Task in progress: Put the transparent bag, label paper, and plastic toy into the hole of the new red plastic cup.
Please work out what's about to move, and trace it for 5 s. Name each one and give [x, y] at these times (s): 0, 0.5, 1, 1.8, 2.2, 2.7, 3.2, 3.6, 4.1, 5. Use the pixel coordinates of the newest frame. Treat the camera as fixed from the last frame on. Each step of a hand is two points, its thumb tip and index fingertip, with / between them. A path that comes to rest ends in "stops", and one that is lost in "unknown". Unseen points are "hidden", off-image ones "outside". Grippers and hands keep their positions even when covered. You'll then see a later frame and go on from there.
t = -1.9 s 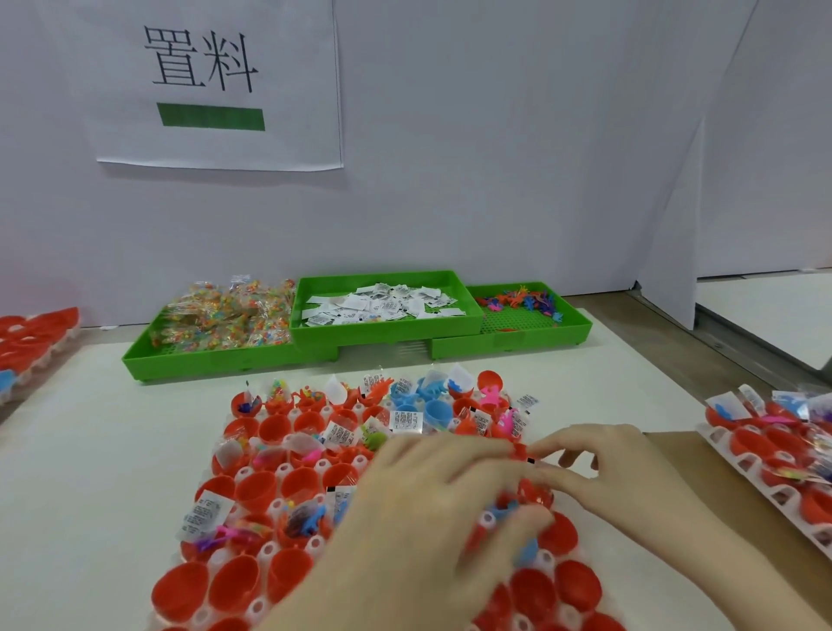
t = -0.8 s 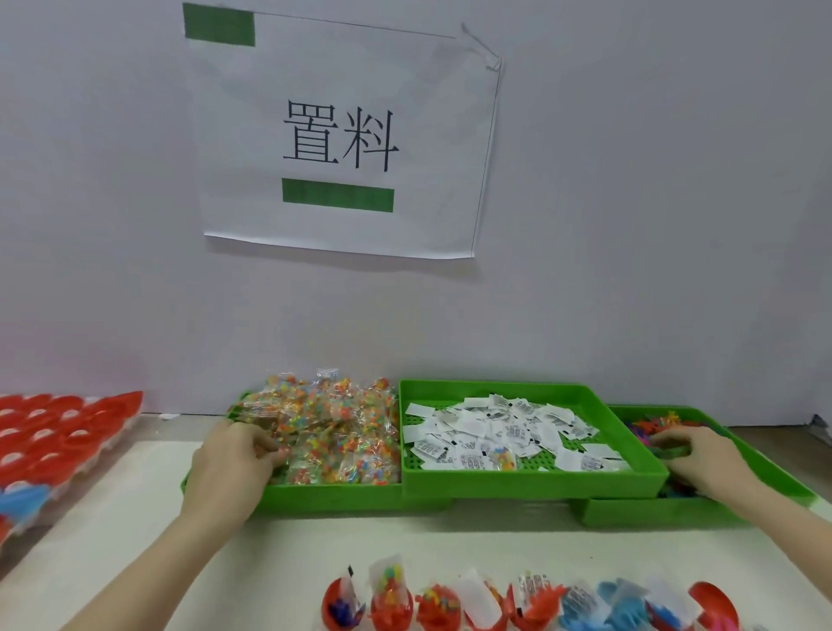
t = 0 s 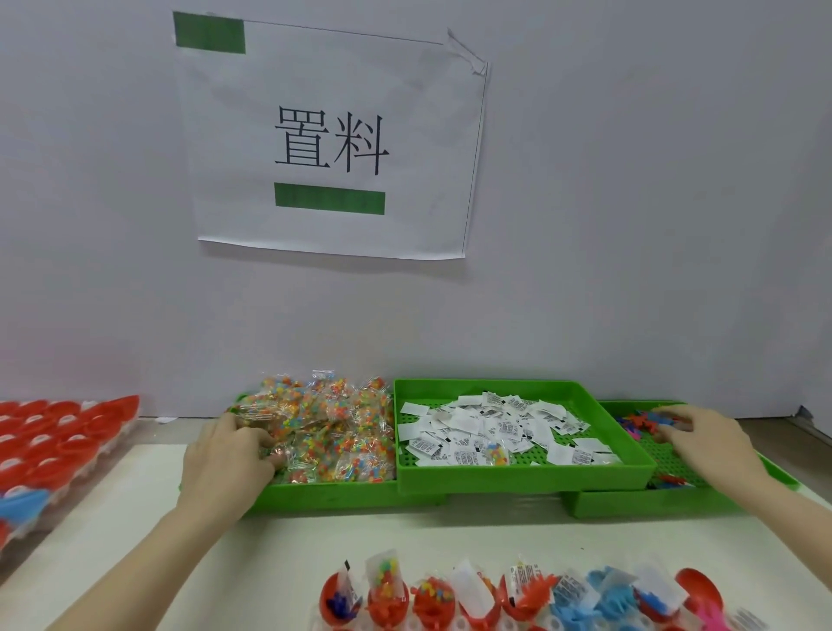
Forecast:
blue plastic toy: [660, 419] hidden hidden [591, 388] [637, 546] hidden hidden hidden outside hidden
white label paper: hidden hidden hidden [539, 373] [506, 526] outside hidden hidden hidden hidden
transparent bag of colorful beads: hidden [272, 442] [261, 443] [331, 454] [511, 579] hidden hidden hidden hidden hidden
left hand: [285, 439]/[272, 425] [272, 434]/[261, 440] [268, 443]/[257, 447] [346, 440]/[348, 430] [513, 551]/[541, 566] outside unknown
right hand: [656, 426]/[650, 409] [586, 381]/[633, 411] [492, 431]/[504, 410] [536, 359]/[540, 381] [524, 545]/[496, 546] unknown

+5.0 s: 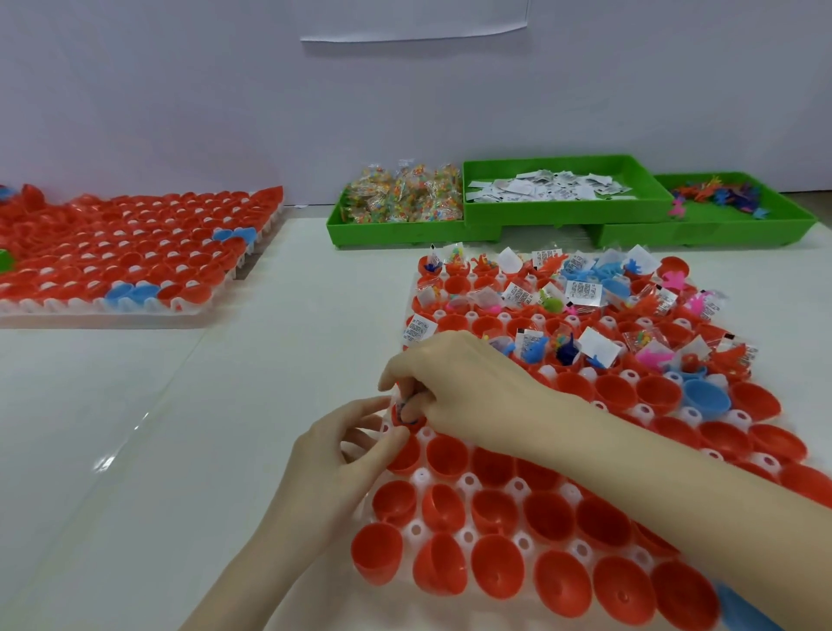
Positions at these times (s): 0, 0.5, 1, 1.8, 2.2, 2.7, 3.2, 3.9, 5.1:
pink plastic toy: hidden hidden hidden hidden hidden hidden hidden [512, 252] [453, 394]
white label paper: hidden hidden hidden hidden hidden [599, 164] [490, 155] [457, 280] [452, 381]
transparent bag of colorful beads: hidden hidden hidden hidden [385, 181] [381, 193] [469, 197] [444, 300] [458, 391]

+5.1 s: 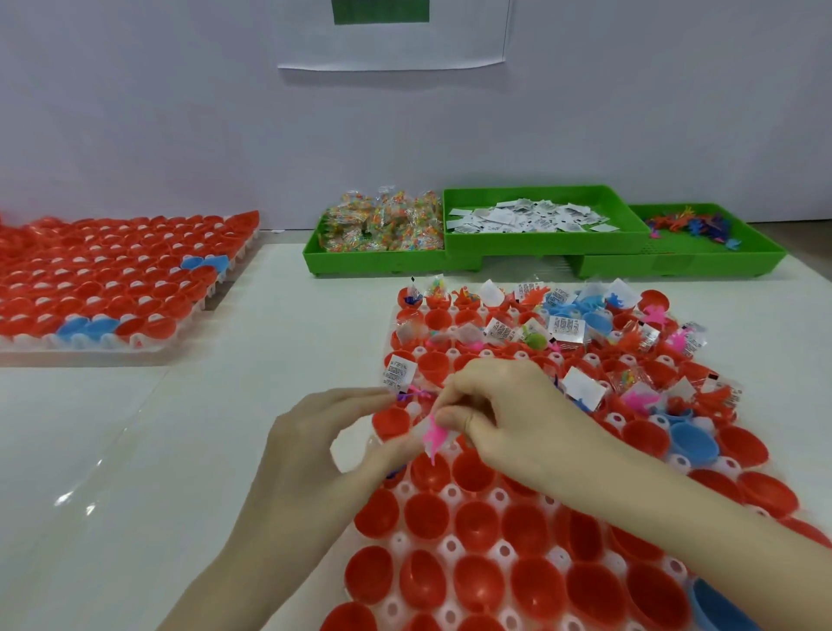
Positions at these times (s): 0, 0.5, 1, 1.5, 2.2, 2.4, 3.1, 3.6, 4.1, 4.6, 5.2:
pink plastic toy: [434, 437] [432, 446] [429, 458] stops
white label paper: [432, 433] [439, 447] [445, 461] stops
white label paper: hidden hidden hidden hidden hidden hidden hidden hidden [581, 206] [563, 159] [503, 260]
transparent bag of colorful beads: hidden hidden hidden hidden [351, 226] [341, 220] [341, 196] [386, 192] [400, 192] [425, 205] [487, 274]
left hand: [450, 446]/[423, 402] [445, 495]/[426, 445] [365, 273]/[368, 278] [383, 241]/[369, 249] [356, 222]/[349, 228] [337, 213]/[337, 207] [327, 176]/[329, 160] [381, 180]/[384, 162] [395, 185]/[395, 165] [432, 192]/[427, 175] [499, 258]/[517, 252]

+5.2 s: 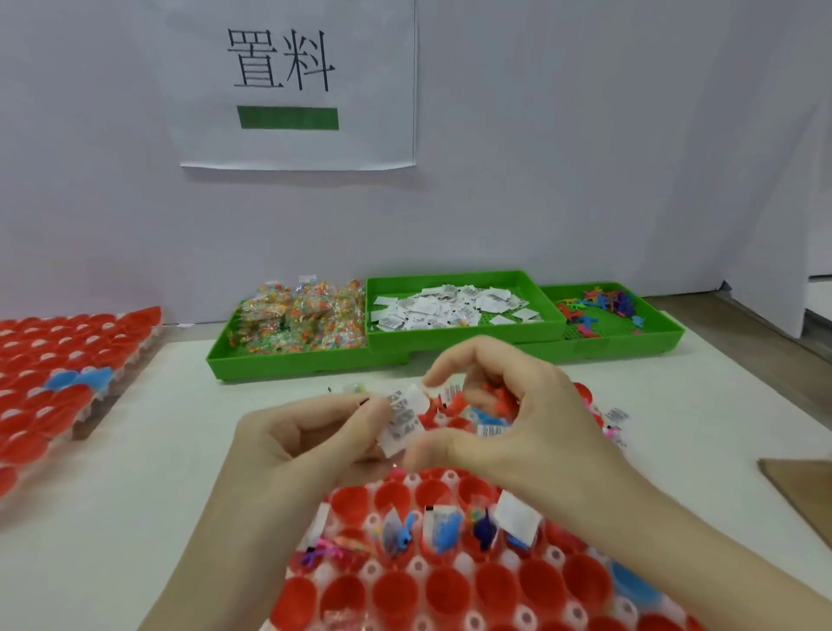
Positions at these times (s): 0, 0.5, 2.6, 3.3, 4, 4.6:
orange-red plastic toy: [502, 402] [450, 526] hidden hidden hidden hidden
white label paper: [402, 416] [366, 604] hidden hidden hidden hidden
left hand: [395, 419]/[419, 402] [367, 607]/[373, 546] [267, 333]/[270, 325] [298, 334]/[298, 340] [282, 303]/[264, 291] [278, 301]/[277, 292]
right hand: [388, 464]/[416, 386] [378, 561]/[373, 523] [489, 394]/[494, 392] [549, 323]/[549, 313] [567, 317]/[573, 305] [573, 275]/[566, 271]

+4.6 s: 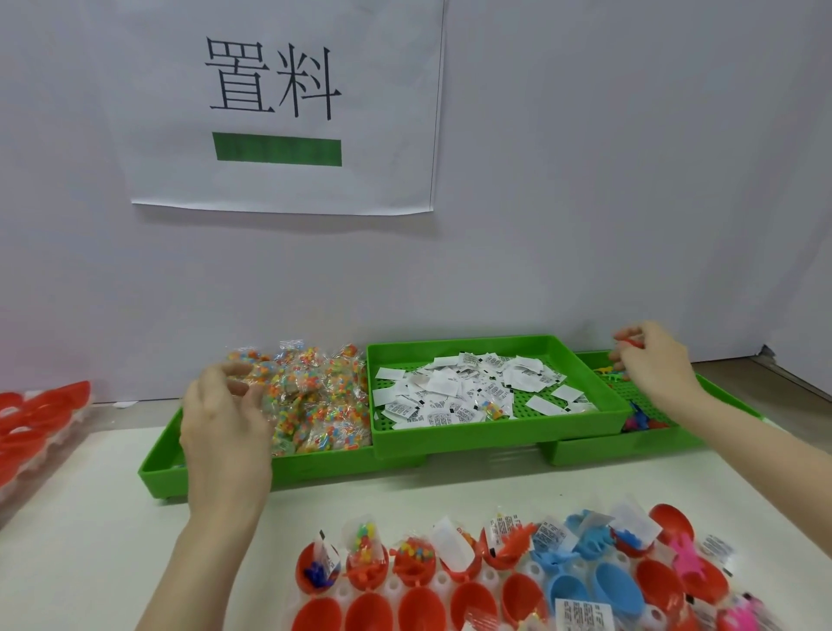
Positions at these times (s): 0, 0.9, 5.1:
red plastic toy: [632, 342] [547, 355] hidden
left hand: [250, 384]/[249, 370] [268, 379]/[282, 371] unknown
right hand: [620, 344]/[609, 339] [517, 348]/[522, 361] unknown

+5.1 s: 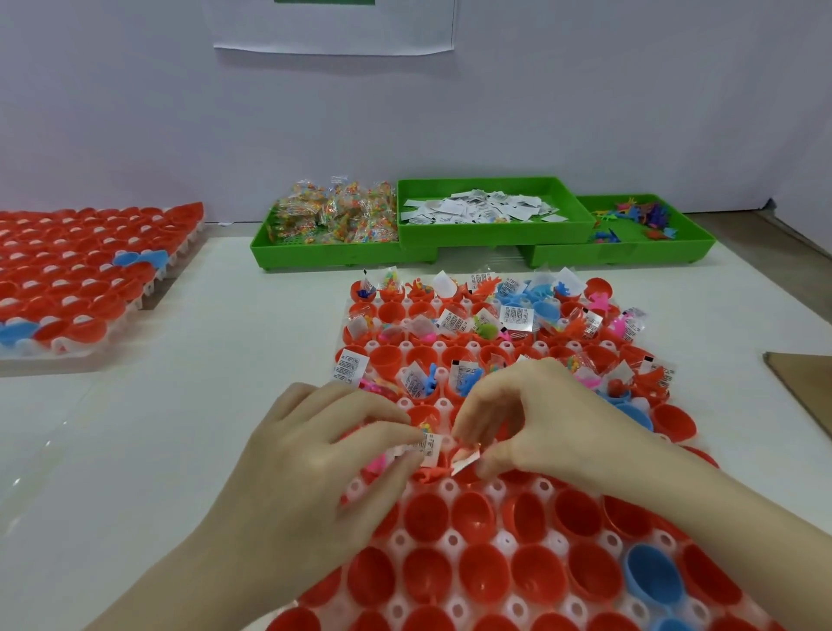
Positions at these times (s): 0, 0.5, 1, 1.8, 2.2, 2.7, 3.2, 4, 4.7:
transparent bag of colorful beads: hidden hidden hidden [308, 207] [311, 205] [338, 194] [357, 206] [451, 208] hidden
white label paper: hidden hidden hidden hidden hidden hidden [508, 208] [494, 186] [501, 367]

